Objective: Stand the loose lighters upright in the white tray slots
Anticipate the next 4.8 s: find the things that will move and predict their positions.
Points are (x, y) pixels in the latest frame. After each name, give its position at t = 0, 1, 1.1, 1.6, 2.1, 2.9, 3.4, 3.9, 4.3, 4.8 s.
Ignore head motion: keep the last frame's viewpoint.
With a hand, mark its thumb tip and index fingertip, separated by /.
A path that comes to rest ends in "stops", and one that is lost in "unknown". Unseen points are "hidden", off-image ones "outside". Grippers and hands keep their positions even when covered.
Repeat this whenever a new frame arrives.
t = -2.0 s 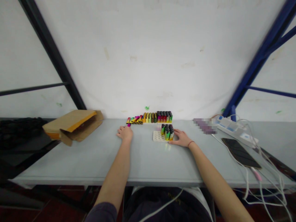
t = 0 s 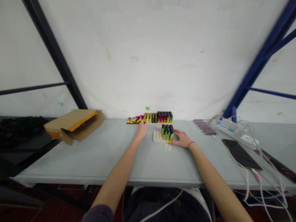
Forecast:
magenta and yellow lighter: (144, 123) (142, 123) (141, 122) (151, 124) (162, 131) stops
magenta and yellow lighter: hidden hidden hidden hidden hidden hidden hidden (134, 120) (132, 127) (143, 130)
green and yellow lighter: hidden hidden hidden hidden hidden hidden hidden hidden (129, 126) (140, 129)
magenta and yellow lighter: (137, 118) (137, 118) (137, 118) (137, 118) (137, 118) hidden hidden (128, 119) (125, 126) (137, 128)
green and yellow lighter: (133, 120) (133, 120) (133, 120) (133, 120) (133, 120) hidden hidden hidden (122, 126) (134, 129)
red and yellow lighter: (129, 120) (129, 120) (129, 120) (129, 120) (129, 120) (129, 120) (126, 120) (123, 120) (120, 127) (130, 129)
left hand: (145, 123)/(147, 124) (143, 122)/(144, 123) (143, 122)/(143, 123) (155, 124)/(154, 122) (162, 130)/(165, 128) (140, 118)/(142, 115) (135, 119)/(135, 118) (133, 121)/(134, 119) (131, 129)/(133, 126) (145, 134)/(145, 129)

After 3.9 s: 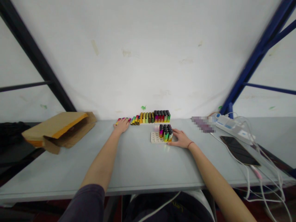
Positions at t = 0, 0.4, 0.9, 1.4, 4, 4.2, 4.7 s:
magenta and yellow lighter: (129, 121) (128, 128) (140, 131) (145, 129) (151, 131) (150, 127) (161, 133)
green and yellow lighter: hidden (124, 127) (137, 130) hidden (137, 131) stops
magenta and yellow lighter: (123, 120) (120, 127) (133, 129) stops
green and yellow lighter: hidden (117, 128) (130, 131) stops
red and yellow lighter: (117, 121) (114, 129) (126, 131) stops
left hand: (129, 122)/(130, 120) (127, 131)/(129, 127) (142, 135)/(142, 129) (144, 131)/(144, 130) (149, 126)/(151, 130) (153, 126)/(152, 126) (161, 131)/(161, 130)

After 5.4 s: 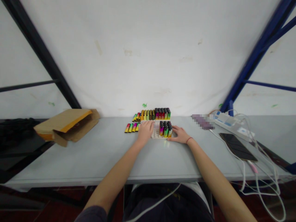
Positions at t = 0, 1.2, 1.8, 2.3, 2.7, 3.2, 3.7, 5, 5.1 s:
green and yellow lighter: (138, 127) hidden (144, 124) (142, 124) (143, 124) (142, 124) (145, 121) (161, 132) (161, 132)

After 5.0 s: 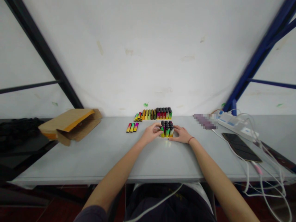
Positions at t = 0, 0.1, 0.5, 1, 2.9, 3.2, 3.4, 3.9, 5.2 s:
magenta and yellow lighter: (136, 127) (136, 127) (136, 127) (141, 126) hidden (143, 123) (144, 123) (143, 123) (157, 126)
left hand: (163, 132)/(162, 127) (164, 132)/(162, 128) (159, 127)/(160, 125) (141, 127)/(141, 126) unknown

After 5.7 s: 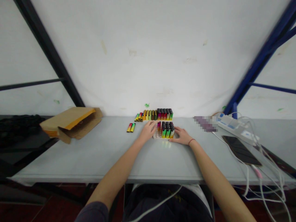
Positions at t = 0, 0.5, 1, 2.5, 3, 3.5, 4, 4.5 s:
green and yellow lighter: (133, 127) (134, 125) (149, 123) (145, 125) (146, 124) (148, 121) (157, 126) (159, 128)
left hand: (156, 126)/(160, 122) (139, 126)/(138, 127) (150, 124)/(151, 124) (148, 123)/(148, 127) (151, 124)/(148, 123) (151, 122)/(151, 119) (158, 128)/(158, 125) (159, 127)/(161, 124)

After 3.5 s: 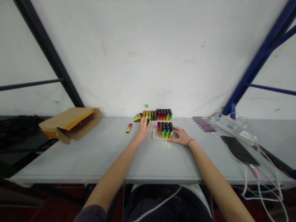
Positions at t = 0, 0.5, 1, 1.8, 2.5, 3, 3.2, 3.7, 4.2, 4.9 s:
green and yellow lighter: (148, 121) (156, 127) (159, 128) stops
red and yellow lighter: (129, 128) (129, 128) (129, 128) (134, 123) (144, 123) (144, 124) (143, 125) (144, 125) (143, 124) (148, 122)
left hand: (151, 122)/(151, 119) (158, 128)/(158, 125) (158, 128)/(161, 125) (135, 124)/(134, 121) (148, 122)/(146, 126) (146, 124)/(147, 127) (146, 124)/(146, 126) (147, 123)/(146, 128) (145, 124)/(146, 126) (151, 124)/(150, 122)

